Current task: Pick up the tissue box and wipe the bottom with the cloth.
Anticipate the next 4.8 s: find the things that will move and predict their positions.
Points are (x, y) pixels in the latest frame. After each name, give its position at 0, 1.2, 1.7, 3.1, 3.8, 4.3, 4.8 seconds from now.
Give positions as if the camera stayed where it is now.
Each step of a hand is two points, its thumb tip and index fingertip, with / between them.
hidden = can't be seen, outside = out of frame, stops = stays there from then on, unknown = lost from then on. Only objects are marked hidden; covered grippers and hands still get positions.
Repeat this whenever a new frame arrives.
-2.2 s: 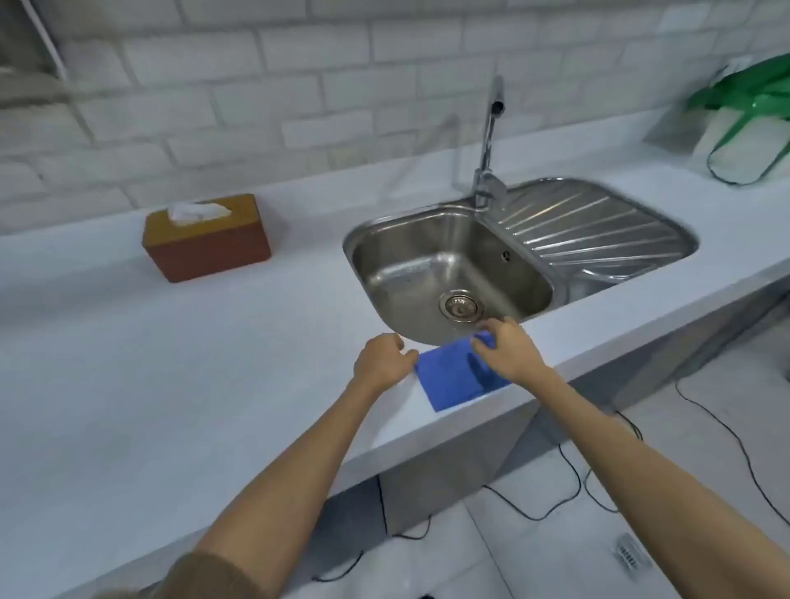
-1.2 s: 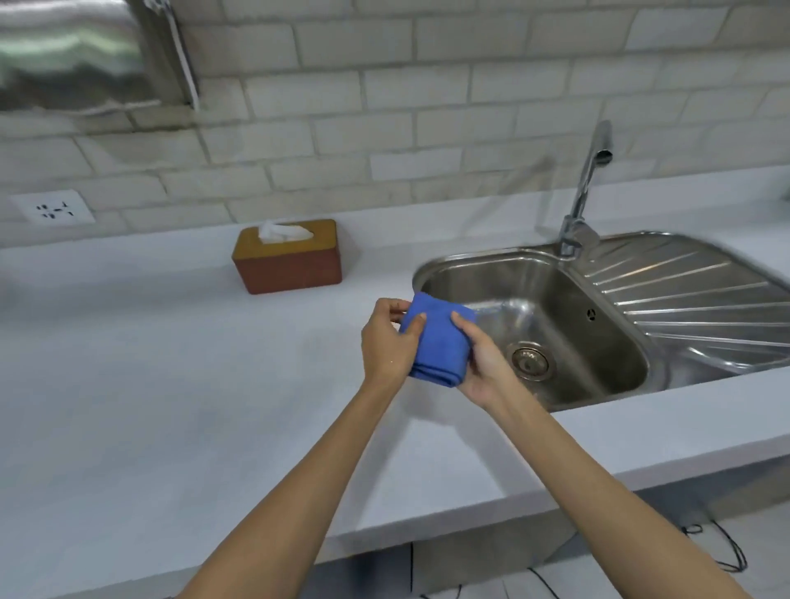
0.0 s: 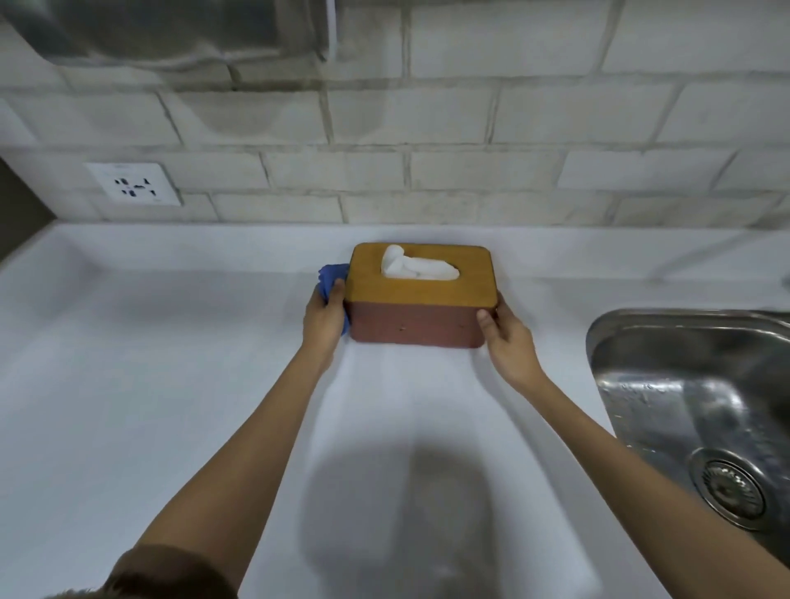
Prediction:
blue cloth: (332, 279) (308, 344) (332, 349) (346, 376) (380, 334) (408, 354) (421, 362)
red-brown tissue box with yellow lid: (420, 294) (424, 384) (432, 381) (427, 375) (428, 369) (423, 370) (422, 371)
left hand: (336, 279)/(339, 281) (308, 341)/(324, 337) (350, 361)/(329, 315) (359, 394)/(344, 354) (397, 358)/(382, 326) (430, 380)/(413, 343) (442, 387)/(427, 354)
right hand: (482, 307)/(487, 286) (487, 442)/(500, 323) (489, 430)/(491, 329) (490, 424)/(492, 330) (489, 420)/(494, 324) stops

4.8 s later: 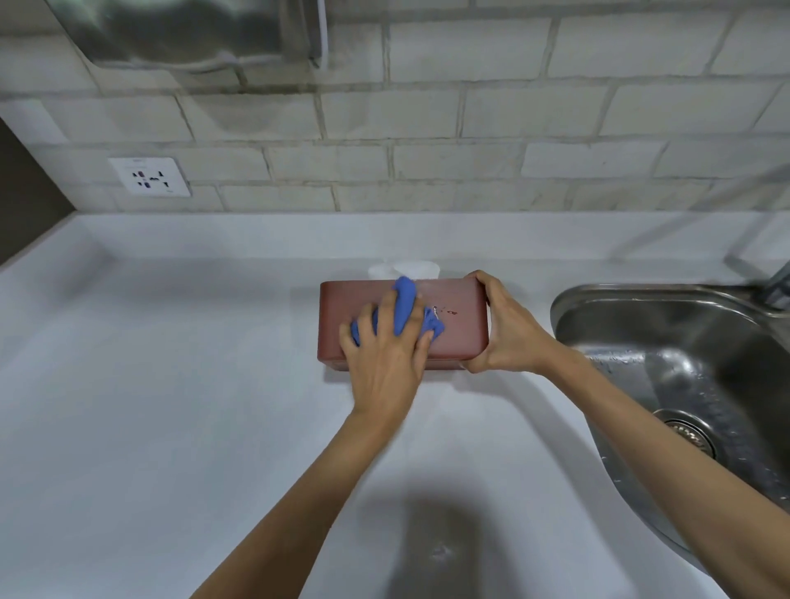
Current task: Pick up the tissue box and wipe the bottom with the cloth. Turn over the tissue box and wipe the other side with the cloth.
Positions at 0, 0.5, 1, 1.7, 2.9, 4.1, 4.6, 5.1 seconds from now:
blue cloth: (401, 312) (410, 313) (431, 313) (423, 319) (387, 320) (319, 371) (258, 333) (312, 404)
red-brown tissue box with yellow lid: (402, 324) (402, 324) (403, 324) (402, 323) (381, 332) (373, 347) (353, 344) (358, 345)
left hand: (418, 331)/(406, 308) (426, 330)/(418, 307) (444, 333)/(437, 307) (439, 335)/(428, 310) (410, 324)/(380, 297) (348, 365)/(341, 346) (282, 325)/(274, 337) (297, 378)/(304, 383)
right hand: (459, 362)/(462, 280) (457, 364)/(469, 276) (454, 365)/(470, 281) (457, 366)/(471, 287) (417, 375)/(452, 313) (371, 423)/(379, 371) (447, 249)/(427, 270) (432, 285)/(415, 303)

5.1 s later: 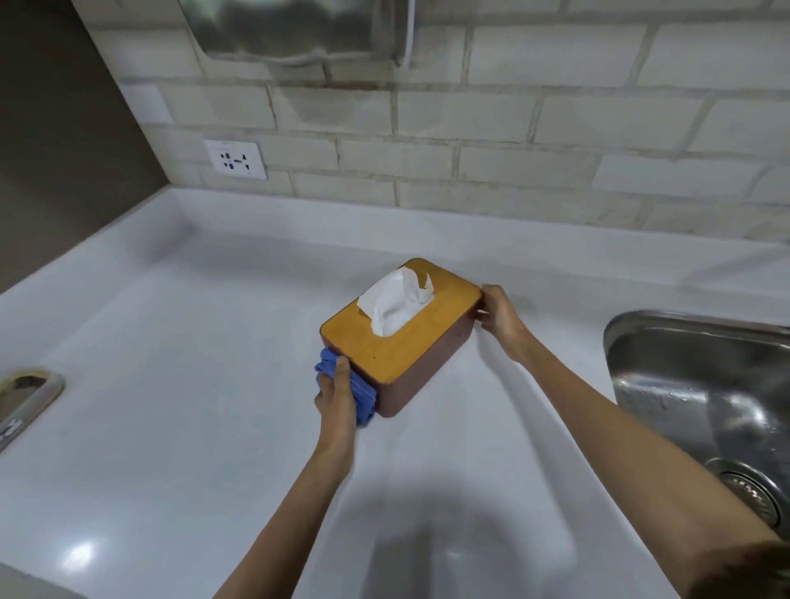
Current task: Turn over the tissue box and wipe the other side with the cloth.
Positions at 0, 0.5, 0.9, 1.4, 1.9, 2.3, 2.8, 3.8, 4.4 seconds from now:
blue cloth: (351, 385) (357, 382) (370, 360) (381, 341) (389, 295) (403, 298) (426, 292) (459, 295) (476, 334)
red-brown tissue box with yellow lid: (401, 336) (442, 356) (474, 352) (475, 337) (476, 337) (479, 338) (479, 336) stops
left hand: (341, 358)/(346, 364) (365, 319)/(364, 363) (393, 292)/(378, 339) (401, 280)/(403, 313) (380, 277)/(386, 274) (413, 309)/(408, 277) (440, 316)/(434, 285) (467, 319)/(464, 290) (481, 362)/(477, 336)
right hand: (482, 288)/(463, 303) (527, 318)/(509, 308) (555, 304)/(546, 329) (524, 403)/(543, 298) (528, 384)/(544, 300) (527, 386)/(545, 306) (526, 383)/(544, 305) (522, 382)/(540, 305) (519, 382)/(544, 298)

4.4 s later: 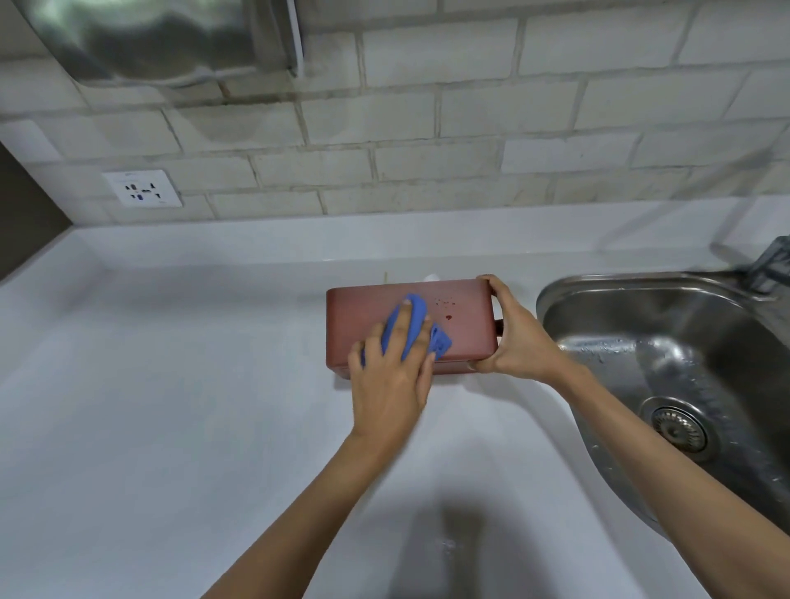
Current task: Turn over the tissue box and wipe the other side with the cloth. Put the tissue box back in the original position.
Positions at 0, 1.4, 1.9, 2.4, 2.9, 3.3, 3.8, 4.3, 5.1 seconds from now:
blue cloth: (412, 327) (461, 283) (334, 301) (463, 335) (310, 334) (331, 354) (342, 354) (353, 356) (387, 426)
red-brown tissue box with yellow lid: (411, 327) (402, 331) (402, 329) (399, 325) (397, 331) (396, 342) (386, 331) (389, 316) (384, 312)
left hand: (420, 354)/(414, 329) (474, 317)/(469, 288) (344, 306)/(327, 281) (476, 367)/(473, 335) (320, 329)/(288, 321) (355, 323)/(315, 344) (381, 341)/(345, 343) (373, 337)/(367, 345) (399, 395)/(394, 363)
right hand: (460, 365)/(469, 282) (459, 372)/(474, 291) (454, 374)/(476, 291) (460, 370)/(476, 293) (434, 387)/(464, 306) (410, 408)/(449, 340) (409, 399)/(434, 345) (406, 353)/(458, 303) (384, 384)/(383, 391)

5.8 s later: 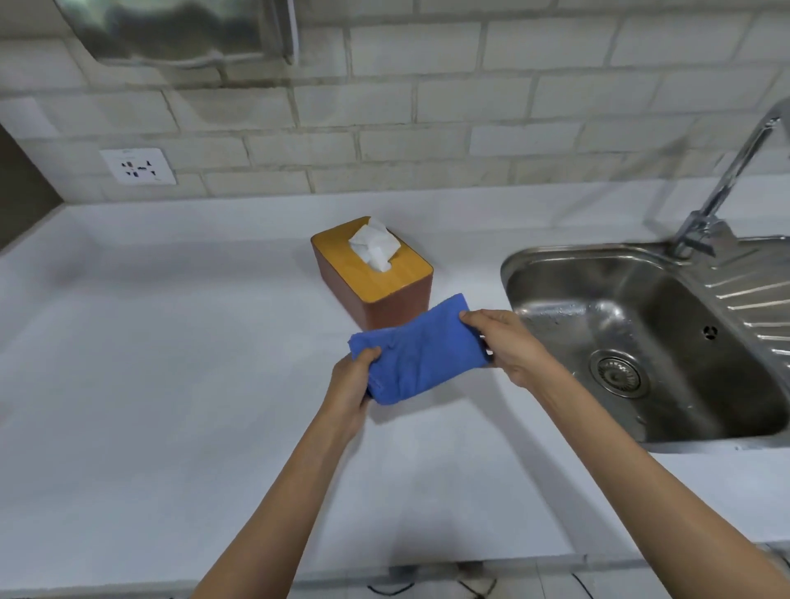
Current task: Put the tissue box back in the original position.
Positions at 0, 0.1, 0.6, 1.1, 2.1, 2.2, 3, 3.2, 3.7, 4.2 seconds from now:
blue cloth: (418, 351) (458, 363) (696, 479) (701, 507) (706, 502) (706, 502) hidden hidden hidden hidden
red-brown tissue box with yellow lid: (372, 275) (372, 275) (372, 275) (372, 275) (372, 275) (372, 275) (374, 258) (373, 241) (371, 230) (369, 229)
left hand: (378, 349)/(390, 352) (408, 356)/(418, 354) (618, 448)/(615, 450) (637, 473)/(623, 435) (509, 342)/(502, 308) (453, 311)/(441, 281) (315, 238)/(306, 239) (321, 235)/(323, 248) (330, 227)/(323, 243) (337, 227)/(323, 240)
right hand: (460, 314)/(452, 325) (506, 324)/(494, 337) (756, 463)/(752, 448) (755, 482)/(737, 463) (562, 348)/(567, 339) (505, 325)/(512, 314) (389, 288)/(419, 254) (408, 263)/(422, 239) (411, 241)/(415, 229) (410, 250)/(433, 223)

